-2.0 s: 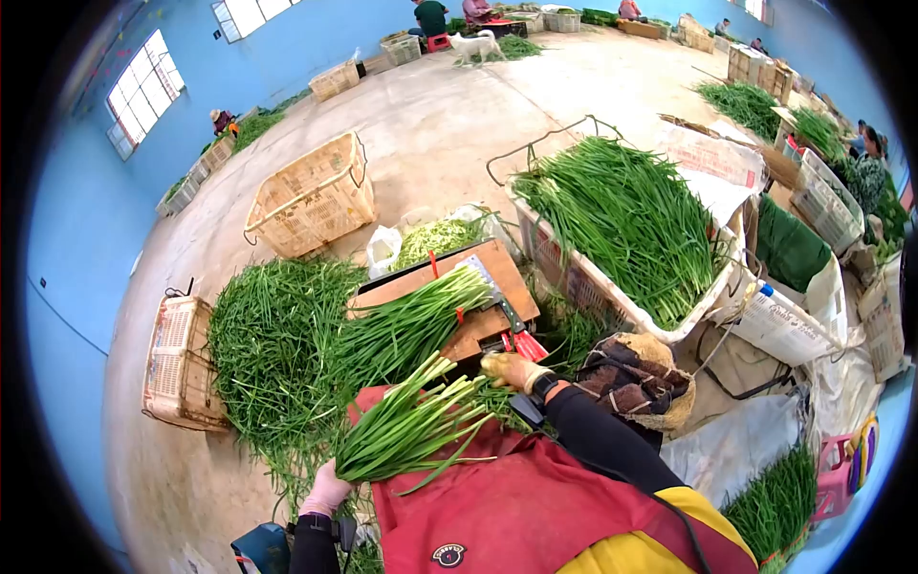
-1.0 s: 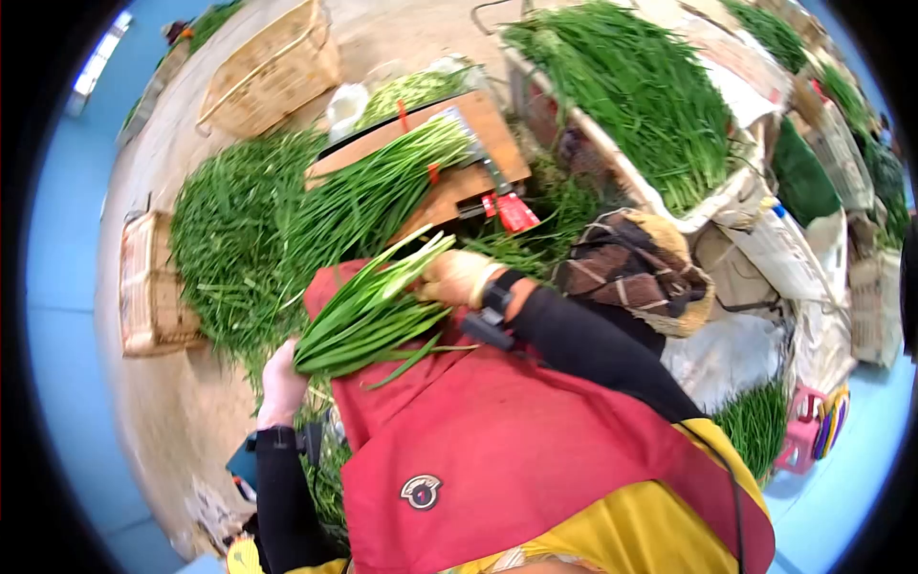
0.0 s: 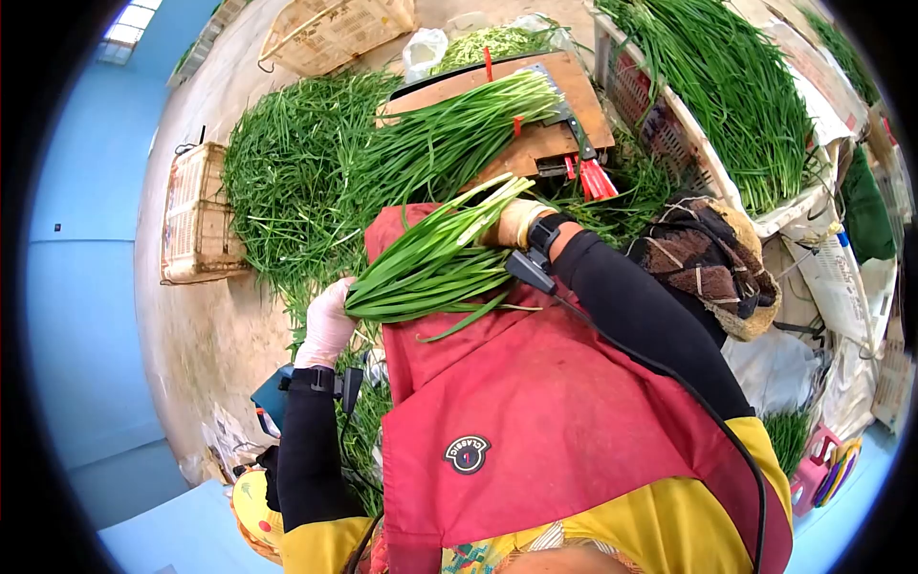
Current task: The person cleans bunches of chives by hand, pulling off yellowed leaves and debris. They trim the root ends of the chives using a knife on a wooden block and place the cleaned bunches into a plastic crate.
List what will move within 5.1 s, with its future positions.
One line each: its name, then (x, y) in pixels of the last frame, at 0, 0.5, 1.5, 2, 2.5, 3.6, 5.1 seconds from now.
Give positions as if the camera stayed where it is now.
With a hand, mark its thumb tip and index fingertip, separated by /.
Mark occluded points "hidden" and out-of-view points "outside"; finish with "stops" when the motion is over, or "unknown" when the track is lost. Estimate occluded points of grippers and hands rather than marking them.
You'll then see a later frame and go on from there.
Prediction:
left hand: (360, 297)/(361, 280) (367, 304)/(366, 288) (371, 312)/(367, 297) (373, 314)/(366, 299) (378, 319)/(374, 304) (373, 315)/(370, 298) (366, 319)/(360, 296)
right hand: (478, 230)/(472, 218) (559, 217)/(556, 208) (497, 246)/(506, 234) (588, 214)/(592, 204) (515, 239)/(511, 231) (493, 223)/(473, 201) (676, 483)/(725, 493)

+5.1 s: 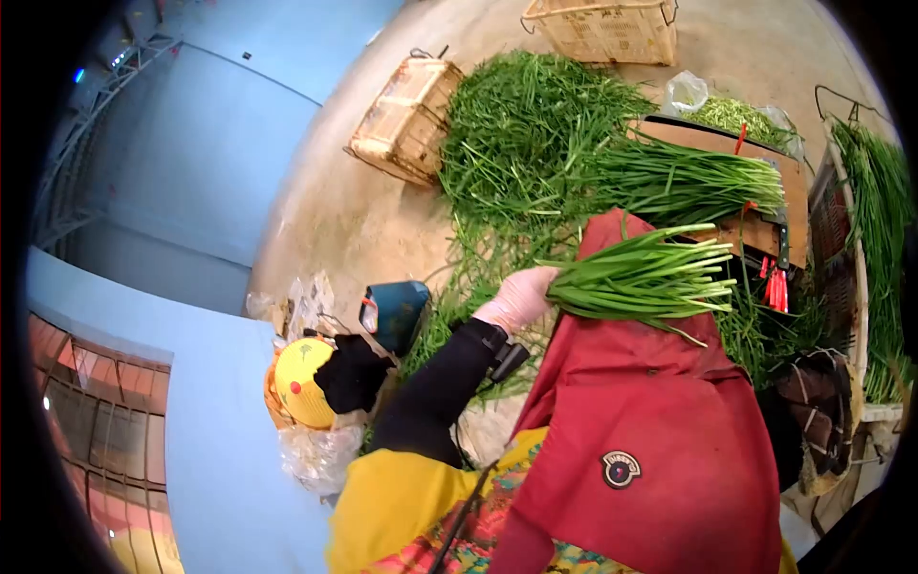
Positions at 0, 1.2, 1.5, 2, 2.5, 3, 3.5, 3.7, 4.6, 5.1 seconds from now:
bunch of green chives: (631, 277) (646, 245) (626, 264) (629, 261) (633, 264) (640, 259) (631, 262) stops
left hand: (560, 288)/(567, 266) (560, 300)/(559, 298) (556, 318)/(550, 332) (557, 314)/(560, 320) (556, 309)/(562, 307) (561, 307)/(566, 306) stops
right hand: (825, 459)/(844, 471) (728, 331)/(721, 302) (795, 277)/(789, 267) (710, 272)/(703, 262) (721, 259)/(714, 254) (701, 250)/(696, 241) (747, 287)/(753, 308) (716, 279)/(723, 261) (723, 272)/(713, 278) (738, 260)/(730, 253)

